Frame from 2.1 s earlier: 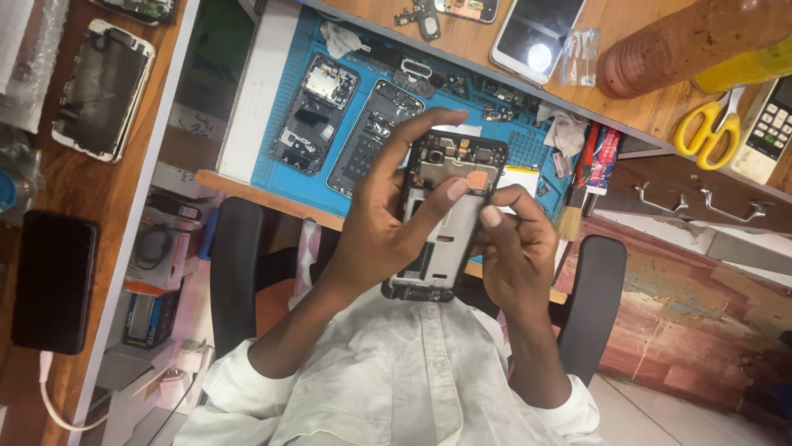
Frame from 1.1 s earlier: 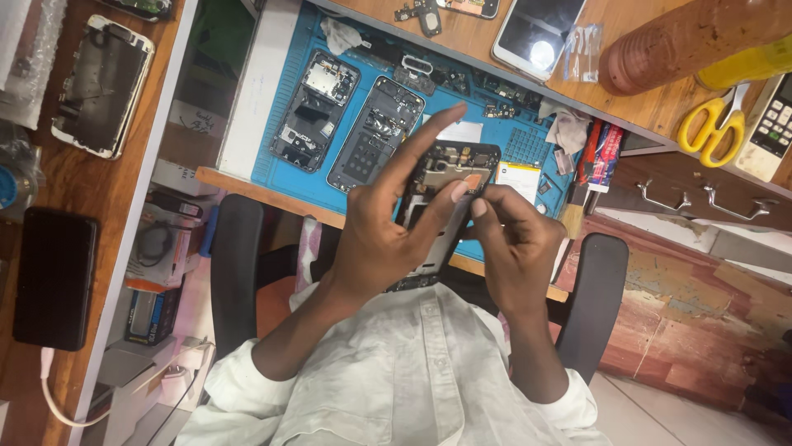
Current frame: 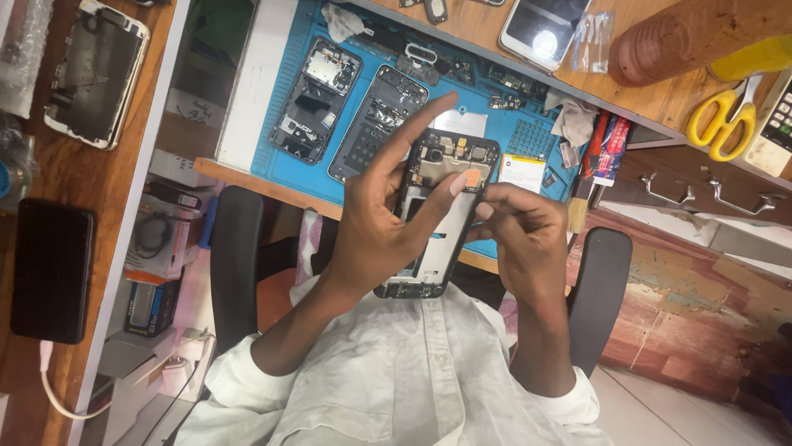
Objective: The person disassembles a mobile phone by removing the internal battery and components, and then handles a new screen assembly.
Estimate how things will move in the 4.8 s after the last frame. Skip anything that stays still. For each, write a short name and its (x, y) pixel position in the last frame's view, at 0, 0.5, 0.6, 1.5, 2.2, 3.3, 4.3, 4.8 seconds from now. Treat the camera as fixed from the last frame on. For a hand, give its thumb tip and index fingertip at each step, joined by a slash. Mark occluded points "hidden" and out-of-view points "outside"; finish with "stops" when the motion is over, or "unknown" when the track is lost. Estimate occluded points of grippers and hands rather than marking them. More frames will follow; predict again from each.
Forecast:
black and silver phone midframe: (439, 214) (440, 217) (439, 216) (433, 221) (404, 189) (374, 189) (407, 214) (405, 211)
left hand: (462, 185)/(441, 106) (464, 191)/(448, 118) (462, 193)/(449, 113) (459, 191)/(451, 117) (413, 154)/(400, 114) (381, 131)/(400, 111) (436, 169)/(451, 162) (430, 166)/(446, 160)
right hand: (483, 205)/(471, 194) (480, 204)/(468, 200) (479, 202)/(468, 195) (481, 197)/(465, 207) (432, 214)/(422, 186) (474, 120)/(477, 105) stops

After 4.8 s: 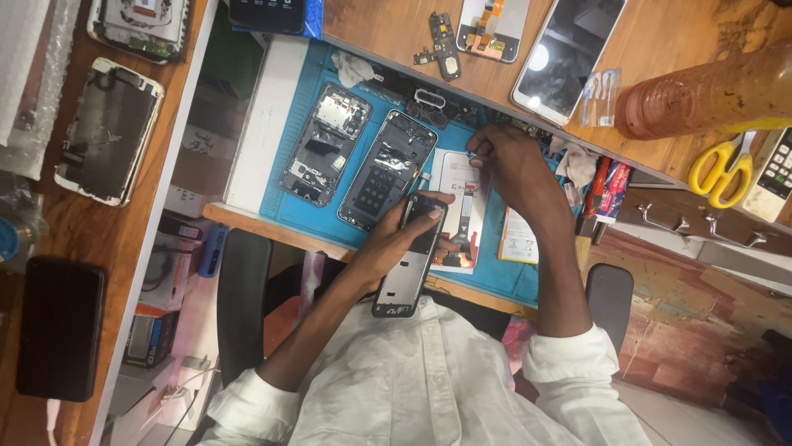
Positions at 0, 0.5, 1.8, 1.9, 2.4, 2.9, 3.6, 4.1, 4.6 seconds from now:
black and silver phone midframe: (410, 256) (409, 257) (417, 269) (428, 269) (403, 247) (368, 246) (366, 234) stops
left hand: (435, 213)/(449, 204) (433, 212)/(448, 203) (406, 210)/(400, 182) (406, 211)/(396, 178) (404, 200)/(378, 168) (379, 194)/(344, 155) (408, 224)/(392, 185) (431, 256)/(434, 203) (412, 252)/(416, 231)
right hand: (477, 163)/(474, 147) (482, 158)/(476, 147) (697, 205)/(691, 206) (687, 207)/(692, 207) (659, 222)/(672, 219) (458, 254)/(476, 228) (442, 271)/(465, 212) (446, 255)/(461, 226) (465, 266)/(447, 251)

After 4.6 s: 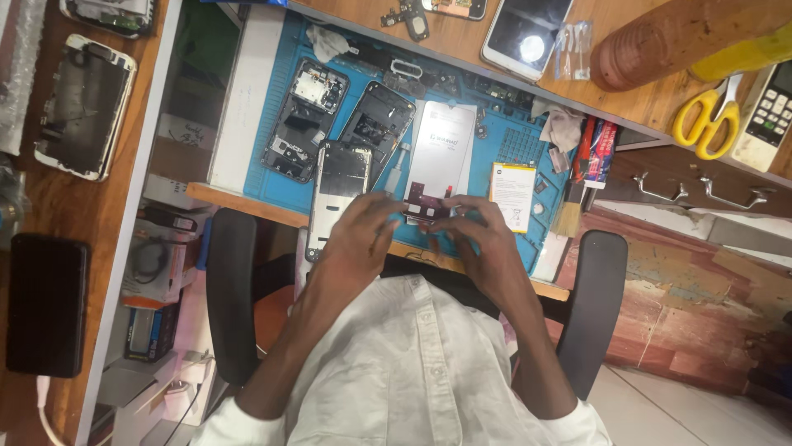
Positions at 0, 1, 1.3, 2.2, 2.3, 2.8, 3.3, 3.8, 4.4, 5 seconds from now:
left hand: (397, 226)/(401, 206) (413, 248)/(411, 235) (407, 235)/(404, 230) (415, 224)/(413, 219) (414, 221)/(411, 219) (404, 219)/(406, 219) (403, 214)/(407, 210) (403, 223)/(407, 222) (400, 224)/(404, 222) (398, 218)/(413, 218)
right hand: (454, 240)/(434, 224) (424, 230)/(423, 215) (431, 236)/(441, 236) (441, 238)/(441, 220) (438, 249)/(443, 216) (425, 231)/(427, 219) (417, 231)/(432, 221) (429, 240)/(421, 223) stops

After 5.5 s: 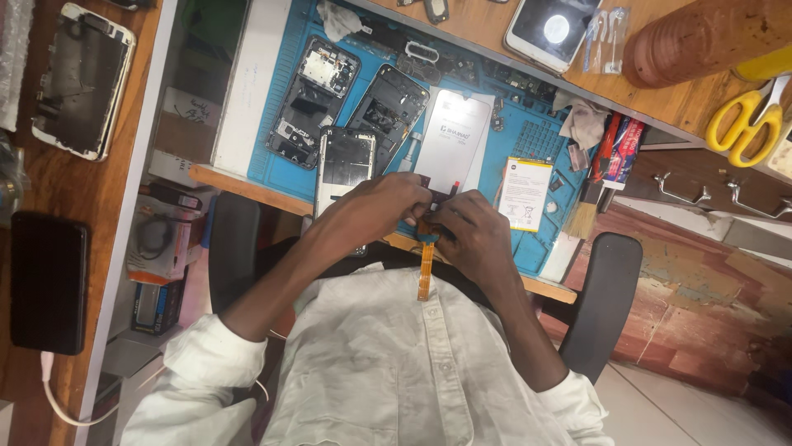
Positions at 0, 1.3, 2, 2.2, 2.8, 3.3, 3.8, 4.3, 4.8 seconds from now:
left hand: (403, 209)/(419, 210) (430, 212)/(429, 215) (423, 214)/(429, 212) (422, 212)/(426, 213) (424, 215)/(429, 216) (428, 211)/(435, 212) (427, 216)/(427, 214) (424, 218)/(426, 214) (429, 209)/(426, 214)
right hand: (436, 231)/(433, 219) (443, 230)/(444, 219) stops

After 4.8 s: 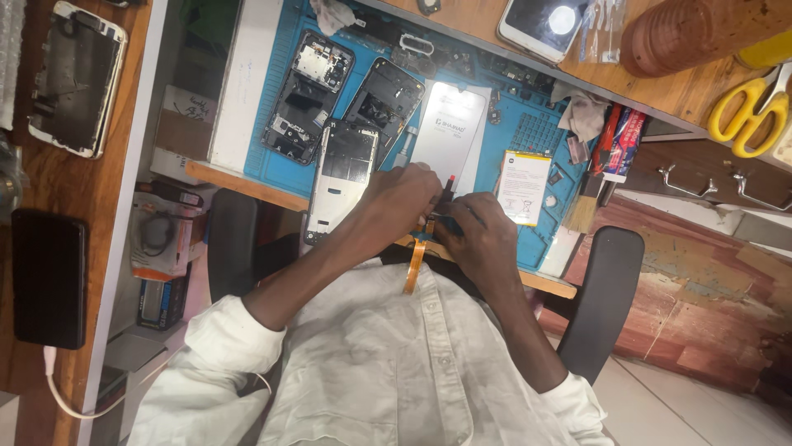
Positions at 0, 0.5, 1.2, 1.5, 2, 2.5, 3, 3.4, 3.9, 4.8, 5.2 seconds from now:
left hand: (427, 202)/(424, 207) (417, 209)/(420, 208) (420, 215)/(420, 207) (416, 212)/(423, 205) (413, 216)/(424, 201) (412, 214)/(417, 209) (413, 223)/(420, 215) (370, 261)/(363, 256) (387, 242)/(384, 232) (423, 188)/(447, 156) (416, 181)/(449, 154)
right hand: (435, 224)/(444, 209) (433, 226)/(439, 212) (431, 226)/(438, 214) (433, 227)/(439, 214) (432, 226)/(439, 214) (431, 225)/(438, 214) (433, 226)/(439, 211) (432, 227)/(433, 209) (425, 210)/(430, 203) (439, 205)/(456, 197) (439, 203)/(460, 199)

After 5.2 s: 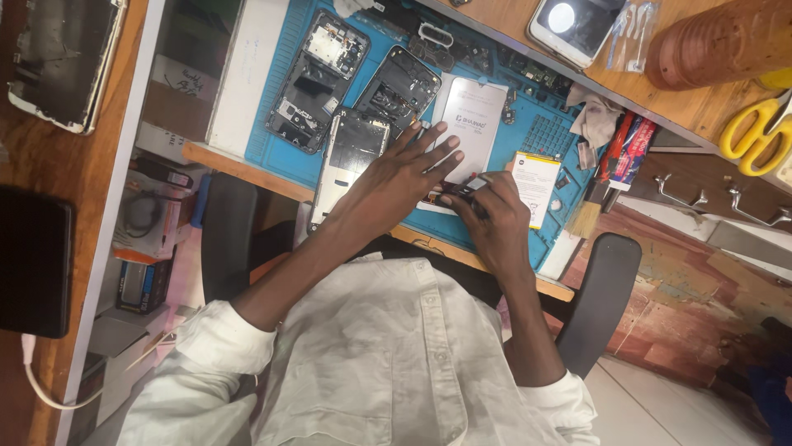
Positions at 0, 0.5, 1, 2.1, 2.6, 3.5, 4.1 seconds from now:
left hand: (423, 177)/(459, 153) (427, 183)/(459, 154) (436, 193)/(459, 157) (418, 173)/(449, 159) (425, 197)/(440, 185) (435, 207)/(445, 199) (454, 207)/(451, 197)
right hand: (445, 202)/(466, 199) (447, 199)/(461, 192) (447, 198)/(468, 187) (446, 197)/(468, 169) (454, 203)/(464, 182) (468, 214)/(474, 186) (453, 218)/(472, 175)

